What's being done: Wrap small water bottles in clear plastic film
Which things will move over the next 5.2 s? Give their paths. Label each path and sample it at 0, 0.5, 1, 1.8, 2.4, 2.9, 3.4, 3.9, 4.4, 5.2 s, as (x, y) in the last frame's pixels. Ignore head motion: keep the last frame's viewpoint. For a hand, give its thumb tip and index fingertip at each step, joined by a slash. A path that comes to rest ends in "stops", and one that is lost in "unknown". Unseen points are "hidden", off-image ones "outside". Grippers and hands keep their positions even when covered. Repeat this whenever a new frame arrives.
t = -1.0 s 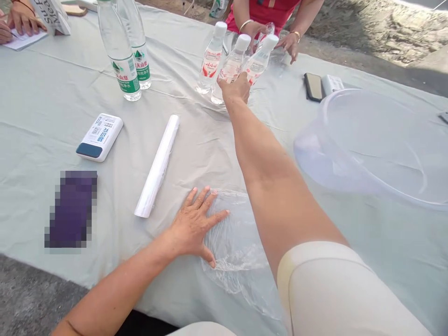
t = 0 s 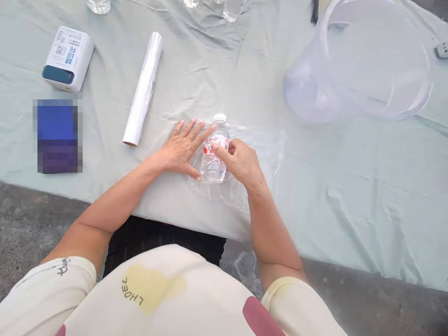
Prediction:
small red-label water bottle: (215, 151) (212, 150) (214, 149) (210, 155) (208, 156) (208, 157) (205, 157) (213, 159) (228, 161) (255, 162)
sheet of clear plastic film: (237, 168) (237, 168) (246, 166) (236, 169) (230, 169) (233, 173) (223, 176) (233, 176) (243, 165) (256, 165)
left hand: (200, 180)/(214, 131) (195, 181)/(182, 175) (192, 186)/(185, 193) (195, 123)/(199, 120) (194, 114)/(197, 111) (212, 99)/(212, 95) (181, 182)/(178, 189) (200, 189)/(203, 193) (252, 216)/(249, 194) (255, 256)/(257, 238)
right hand: (212, 145)/(226, 156) (213, 144)/(228, 132) (209, 160)/(228, 129) (203, 159)/(222, 134) (206, 162)/(209, 138) (207, 158)/(213, 137) (206, 110)/(207, 104) (230, 131)/(224, 131) (227, 131)/(229, 146) (253, 138)/(255, 132)

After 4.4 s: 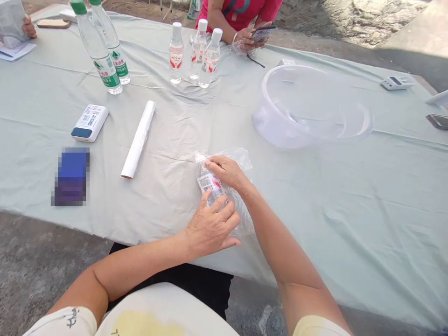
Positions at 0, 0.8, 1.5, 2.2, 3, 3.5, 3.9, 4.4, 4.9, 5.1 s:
small red-label water bottle: (212, 187) (237, 186) (249, 182) (213, 164) (236, 82) (236, 78) stops
sheet of clear plastic film: (225, 189) (237, 189) (250, 181) (215, 160) (235, 81) (238, 76) stops
sheet of clear plastic film: (300, 126) (300, 126) (300, 126) (300, 126) hidden hidden hidden (223, 174) (219, 181) (226, 184)
left hand: (239, 241)/(233, 218) (251, 292)/(252, 270) (235, 187)/(231, 188) (197, 158)/(200, 160) (191, 149)/(196, 146) (196, 150)/(198, 148) (197, 152)/(199, 150) (198, 154)/(211, 160) (220, 176)/(214, 176) (219, 172)/(213, 173)
right hand: (205, 162)/(210, 173) (229, 166)/(232, 161) (254, 173)/(271, 165) (233, 148)/(230, 143) (243, 51)/(243, 58) (286, 42)/(288, 59) unknown

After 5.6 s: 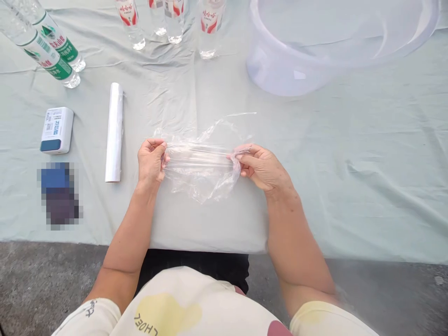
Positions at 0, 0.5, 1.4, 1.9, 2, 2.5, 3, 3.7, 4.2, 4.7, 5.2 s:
small red-label water bottle: (175, 18) (175, 18) (175, 18) (175, 18) (175, 18) (175, 18) (175, 18) (175, 18) (172, 13) (175, 92) (179, 175)
sheet of clear plastic film: (202, 162) (187, 163) (205, 163) (196, 178) (202, 177) (211, 178) (208, 176) (186, 177) stops
left hand: (166, 146)/(161, 144) (157, 144)/(152, 140) (176, 195)/(171, 153) (174, 206)/(174, 159) (172, 208)/(176, 161) (172, 213)/(186, 164) (172, 206)/(180, 155) (184, 203)/(179, 152) (169, 166)/(175, 146) (151, 164)/(163, 136) (143, 151)/(148, 135)
right hand: (236, 159)/(238, 152) (218, 191)/(215, 195) (259, 162)/(259, 137) (185, 157)/(175, 146) (183, 137)/(179, 138) (187, 117)/(187, 112) (255, 177)/(250, 166) (168, 36)/(174, 32) (164, 33)/(172, 26) unknown

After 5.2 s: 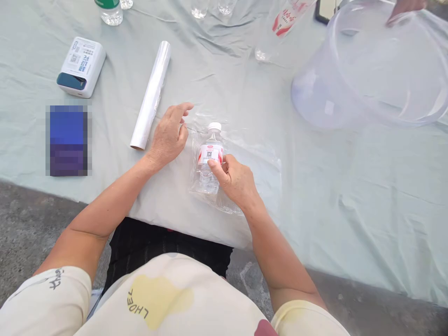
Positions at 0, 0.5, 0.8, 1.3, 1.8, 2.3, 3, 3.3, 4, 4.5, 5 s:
small red-label water bottle: (210, 160) (221, 160) (223, 157) (222, 160) (217, 163) (217, 163) (215, 164) (214, 165) (216, 165) (234, 164) (247, 165)
sheet of clear plastic film: (237, 166) (253, 175) (262, 177) (256, 177) (252, 176) (249, 165) (255, 164) (239, 170) (246, 176) (250, 171) (255, 162)
left hand: (185, 123)/(194, 108) (194, 177)/(192, 182) (200, 171)/(193, 175) (198, 171)/(190, 174) (198, 128)/(195, 111) (203, 97)/(203, 101) (189, 134)/(184, 138) (190, 192)/(184, 195) (209, 203)/(210, 209) (248, 218)/(248, 209) (283, 230)/(281, 204)
right hand: (209, 158)/(219, 168) (225, 160)/(227, 175) (211, 180)/(230, 145) (215, 178)/(230, 144) (212, 177)/(226, 145) (207, 181)/(226, 145) (221, 177)/(223, 157) (231, 129)/(212, 123) (221, 130)/(211, 132) (243, 144)/(234, 137) (299, 139)/(286, 137)

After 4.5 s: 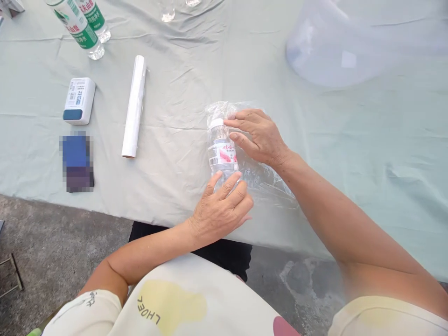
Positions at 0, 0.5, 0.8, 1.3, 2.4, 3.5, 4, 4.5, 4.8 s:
small red-label water bottle: (223, 155) (244, 153) (265, 153) (282, 154) (215, 125) (253, 10) (253, 5) stops
sheet of clear plastic film: (245, 159) (255, 149) (264, 150) (281, 146) (244, 104) (255, 5) outside stops
left hand: (247, 210)/(245, 200) (297, 220)/(290, 190) (311, 250)/(318, 226) (257, 176)/(257, 176) (185, 124)/(185, 132) (179, 124)/(186, 117) (186, 124)/(190, 119) (189, 124)/(193, 121) (191, 126)/(194, 123)
right hand: (225, 133)/(218, 127) (283, 113)/(271, 113) (251, 142)/(251, 137) (283, 139)/(294, 120) (340, 83)/(335, 73) outside outside outside outside

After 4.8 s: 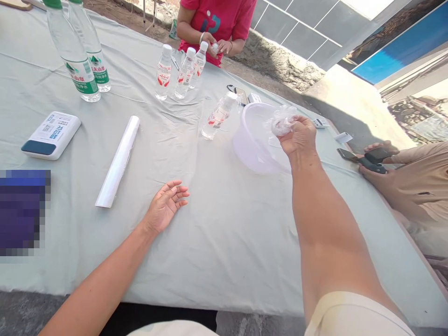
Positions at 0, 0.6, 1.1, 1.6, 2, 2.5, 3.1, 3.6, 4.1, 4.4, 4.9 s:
sheet of clear plastic film: (282, 122) (294, 138) (183, 192) (174, 183) (193, 198) (194, 207) (195, 199) (198, 220) (201, 233) (199, 227) (200, 215)
left hand: (178, 187)/(180, 183) (181, 191)/(183, 188) (187, 195)/(184, 195) (168, 177)/(167, 190) (187, 195)/(185, 191) (192, 196)/(181, 199) (169, 185)/(156, 184) (187, 202)/(181, 197) (203, 216)/(197, 218) (196, 202)/(185, 205) (179, 187)/(167, 191)
right hand: (280, 116)/(292, 117) (285, 137)/(288, 128) (208, 204)/(205, 184) (218, 200)/(220, 203) (194, 214)/(197, 214) (201, 208)/(205, 210) (226, 200)/(231, 204) (219, 199)/(209, 198) (207, 214)/(195, 202) (207, 208)/(204, 211) (231, 195)/(234, 200)

